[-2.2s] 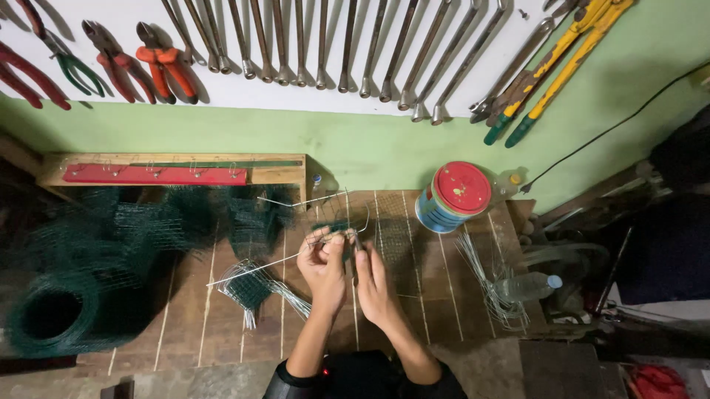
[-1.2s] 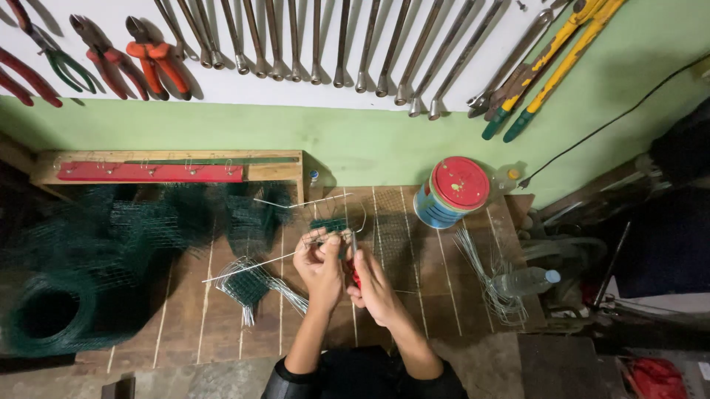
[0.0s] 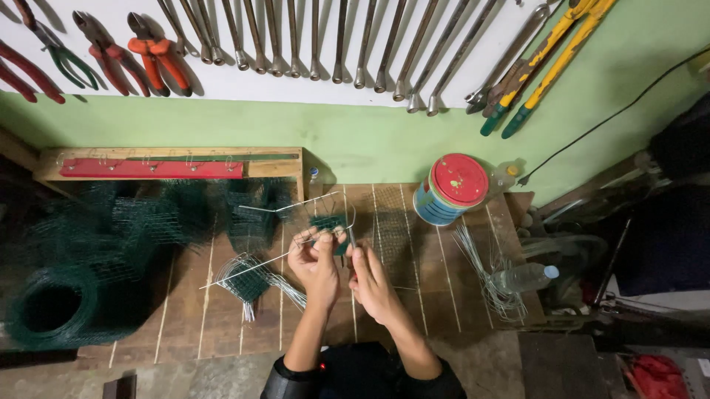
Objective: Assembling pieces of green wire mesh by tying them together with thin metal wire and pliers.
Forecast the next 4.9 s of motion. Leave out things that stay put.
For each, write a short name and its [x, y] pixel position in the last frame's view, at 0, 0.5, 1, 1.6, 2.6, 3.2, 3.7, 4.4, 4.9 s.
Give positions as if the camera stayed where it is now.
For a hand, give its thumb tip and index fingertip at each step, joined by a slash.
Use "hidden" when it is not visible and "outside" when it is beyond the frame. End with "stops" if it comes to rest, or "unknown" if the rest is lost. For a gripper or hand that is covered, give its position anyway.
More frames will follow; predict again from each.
bent wire frame with mesh panel: [327, 217] [332, 222] [339, 222] [359, 222] [367, 227] [376, 220] [386, 225] [383, 231] [389, 228]
red-handled pliers: [355, 257] [356, 262] [363, 263] [384, 260] [388, 272] [399, 257] [412, 254] [410, 254] [405, 269]
left hand: [327, 237]/[316, 231] [331, 241]/[321, 235] [339, 240]/[329, 235] [362, 245]/[352, 237] [368, 246]/[357, 240] [376, 247]/[364, 237] [384, 249]/[377, 237] [379, 242]/[371, 230] [386, 242]/[385, 239]
right hand: [360, 253]/[347, 256] [359, 255]/[346, 255] [365, 257]/[353, 258] [383, 256]/[371, 245] [393, 260]/[376, 257] [396, 256]/[393, 244] [407, 253]/[408, 239] [411, 251]/[413, 237] [410, 255]/[396, 255]

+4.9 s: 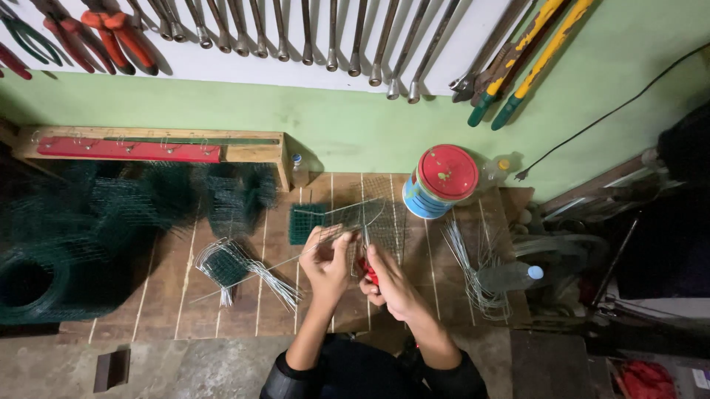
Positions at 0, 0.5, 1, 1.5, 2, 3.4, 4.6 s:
bent wire frame with mesh panel: [349, 219] [349, 211] [349, 206] [350, 205] [354, 208] [352, 217] [315, 201]
red-handled pliers: [368, 263] [368, 262] [372, 248] [379, 241] [380, 246] [383, 249] [353, 223]
left hand: [346, 234]/[344, 230] [347, 232]/[340, 224] [345, 231]/[337, 219] [346, 229]/[339, 216] [350, 231]/[347, 216] [343, 239]/[341, 223] [305, 223]/[304, 208]
right hand: [374, 248]/[362, 248] [370, 247]/[357, 242] [367, 246]/[366, 236] [371, 238]/[371, 232] [373, 247]/[372, 242] [371, 252]/[375, 238] [334, 225]/[345, 209]

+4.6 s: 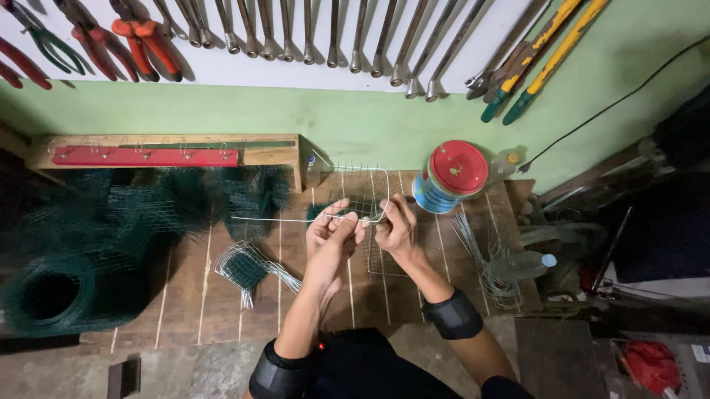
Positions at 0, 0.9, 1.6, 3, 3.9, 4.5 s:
bent wire frame with mesh panel: [359, 195] [375, 182] [351, 195] [343, 183] stops
red-handled pliers: [393, 215] [408, 202] [404, 196] [380, 220] [384, 211] [387, 208]
left hand: [353, 216]/[348, 202] [370, 206]/[363, 189] [352, 210]/[328, 190] [342, 212]/[331, 198] [345, 214]/[335, 204] [345, 213]/[337, 208]
right hand: [378, 217]/[382, 202] [388, 204]/[397, 191] [388, 187]/[385, 182] [364, 209]/[360, 201] [374, 218]/[364, 206] [358, 217]/[364, 208]

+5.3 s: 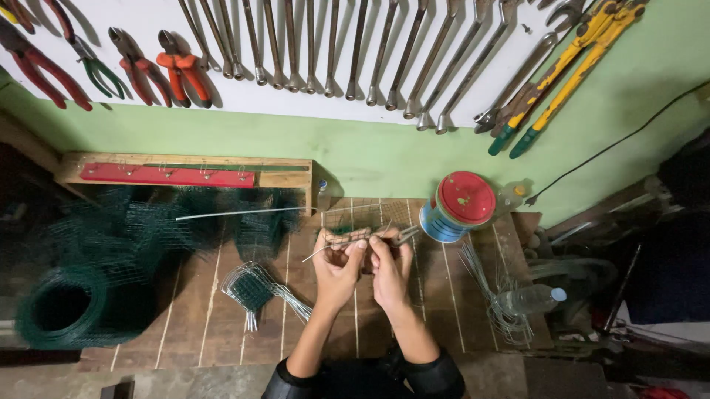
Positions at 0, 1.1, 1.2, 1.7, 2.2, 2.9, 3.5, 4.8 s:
bent wire frame with mesh panel: [355, 223] [345, 225] [341, 227] [346, 216] [349, 219] [351, 216] [369, 209] [382, 220]
red-handled pliers: [397, 243] [371, 255] [368, 256] [396, 231] [397, 228] [385, 244] [402, 238] [423, 233]
left hand: [362, 243]/[348, 240] [354, 237]/[337, 243] [351, 238]/[334, 245] [345, 237]/[332, 227] [350, 241]/[341, 228] [360, 240]/[346, 228] [378, 233]/[363, 225] [390, 242]/[374, 246]
right hand: [375, 238]/[379, 242] [375, 246]/[367, 245] [368, 244]/[361, 256] [367, 245]/[377, 224] [370, 246]/[375, 222] [373, 240]/[371, 228] [392, 237]/[391, 219] [403, 246]/[408, 226]

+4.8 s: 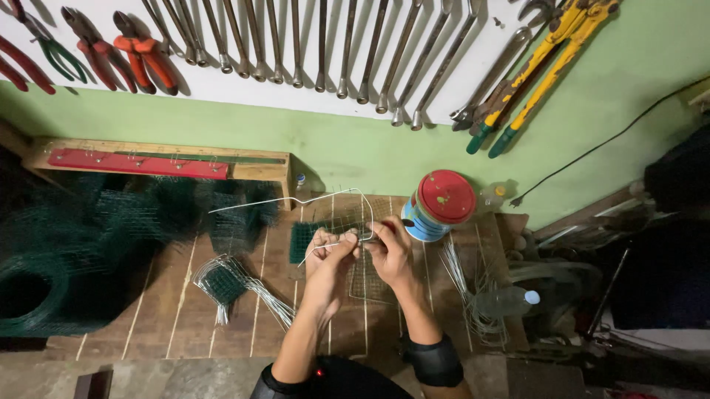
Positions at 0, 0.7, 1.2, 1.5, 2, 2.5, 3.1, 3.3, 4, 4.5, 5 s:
bent wire frame with mesh panel: [343, 216] [340, 223] [337, 224] [334, 222] [337, 222] [340, 222] [341, 225] [343, 226] [341, 234] [338, 232] [344, 235]
red-handled pliers: [386, 231] [378, 252] [373, 256] [369, 255] [374, 253] [373, 253] [374, 258] [375, 260] [373, 263] [377, 258] [388, 261]
left hand: [350, 238]/[333, 242] [351, 245]/[335, 248] [350, 246]/[335, 243] [346, 244]/[330, 245] [347, 245]/[330, 243] [348, 245]/[330, 230] [348, 250]/[332, 226] [349, 250]/[331, 231] [349, 255]/[328, 242] [350, 256]/[330, 243] [355, 260]/[335, 249]
right hand: [363, 243]/[372, 223] [365, 247]/[369, 242] [363, 250]/[370, 255] [361, 250]/[363, 251] [360, 250]/[366, 248] [361, 246]/[364, 247] [362, 255]/[362, 243] [362, 254]/[361, 249] [367, 259]/[363, 256] [363, 259]/[370, 247] [372, 259]/[373, 242]

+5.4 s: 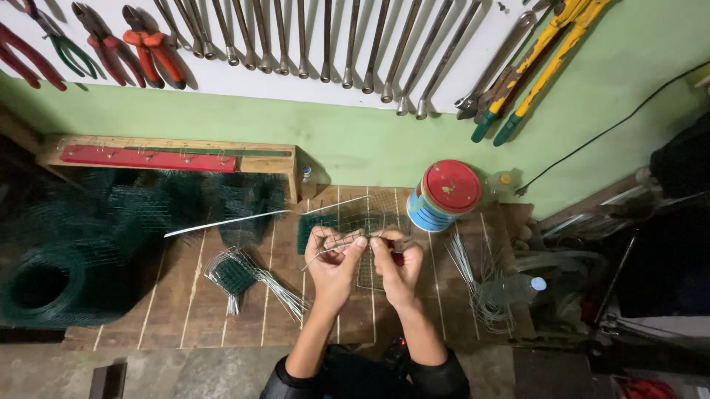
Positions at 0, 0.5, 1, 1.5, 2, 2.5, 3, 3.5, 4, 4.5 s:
bent wire frame with mesh panel: [349, 219] [339, 214] [333, 217] [337, 219] [344, 209] [349, 211] [341, 216] stops
red-handled pliers: [397, 254] [374, 260] [367, 254] [367, 255] [383, 238] [391, 227] [379, 241] [375, 246] [374, 248] [374, 252]
left hand: [361, 241]/[339, 238] [353, 233]/[331, 227] [346, 230]/[327, 230] [350, 232]/[332, 235] [348, 233]/[329, 216] [354, 237]/[341, 219] [354, 240]/[333, 226] [355, 238]/[332, 232] [357, 236]/[334, 235] [359, 234]/[339, 230]
right hand: [375, 243]/[373, 243] [381, 240]/[366, 247] [366, 243]/[354, 239] [368, 241]/[359, 243] [367, 234]/[374, 229] [368, 239]/[377, 221] [364, 239]/[376, 239] [367, 238]/[360, 235] [369, 242]/[365, 242] [371, 244]/[358, 237]

